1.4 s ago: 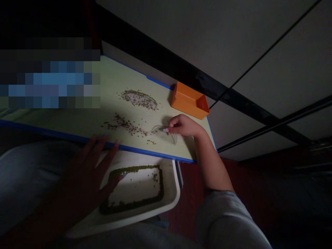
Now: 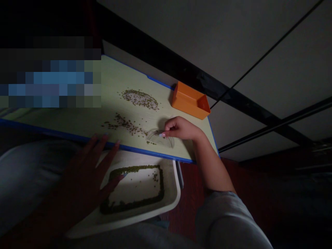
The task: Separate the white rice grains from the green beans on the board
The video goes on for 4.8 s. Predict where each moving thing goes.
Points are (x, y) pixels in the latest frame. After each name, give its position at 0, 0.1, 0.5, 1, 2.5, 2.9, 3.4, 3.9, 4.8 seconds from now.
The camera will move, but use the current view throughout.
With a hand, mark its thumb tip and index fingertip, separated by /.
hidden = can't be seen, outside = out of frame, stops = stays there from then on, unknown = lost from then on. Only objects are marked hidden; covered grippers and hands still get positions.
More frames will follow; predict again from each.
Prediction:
clear plastic protractor: (160, 138) (159, 138) (157, 136) (155, 135) (149, 141) (151, 144) (153, 145) stops
right hand: (161, 137)/(169, 139) (160, 137)/(168, 139) (158, 134)/(165, 138) (155, 133)/(164, 135) (149, 138)/(161, 137) (151, 142)/(165, 139) (154, 143)/(166, 141) stops

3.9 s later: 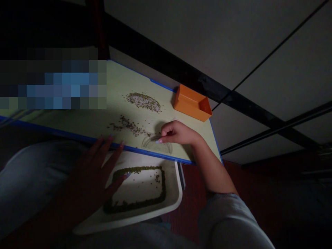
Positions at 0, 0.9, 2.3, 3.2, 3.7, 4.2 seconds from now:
clear plastic protractor: (157, 145) (158, 146) (159, 126) (170, 128) (172, 132) (174, 135)
right hand: (157, 143)/(169, 141) (158, 146)/(168, 143) (162, 121)/(171, 128) (171, 125)/(177, 129) (171, 128)/(176, 131) (174, 133)/(181, 133)

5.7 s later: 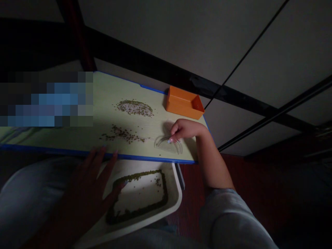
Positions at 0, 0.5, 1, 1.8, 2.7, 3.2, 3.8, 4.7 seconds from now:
clear plastic protractor: (168, 145) (169, 148) (169, 140) (159, 149) (157, 145) (158, 144) (161, 142) (162, 141)
right hand: (169, 144)/(175, 144) (170, 148)/(175, 147) (169, 139)/(176, 140) (161, 147)/(167, 147) (156, 143)/(164, 146) (158, 141)/(167, 145) (161, 140)/(169, 144) (162, 137)/(170, 142)

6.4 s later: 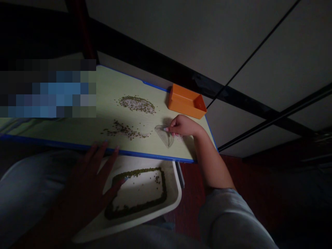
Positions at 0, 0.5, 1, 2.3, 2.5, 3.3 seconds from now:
clear plastic protractor: (165, 135) (168, 128) (168, 129) (172, 127) (173, 127) (175, 126)
right hand: (166, 130)/(173, 136) (168, 124)/(175, 130) (169, 125)/(176, 131) (173, 122)/(179, 128) stops

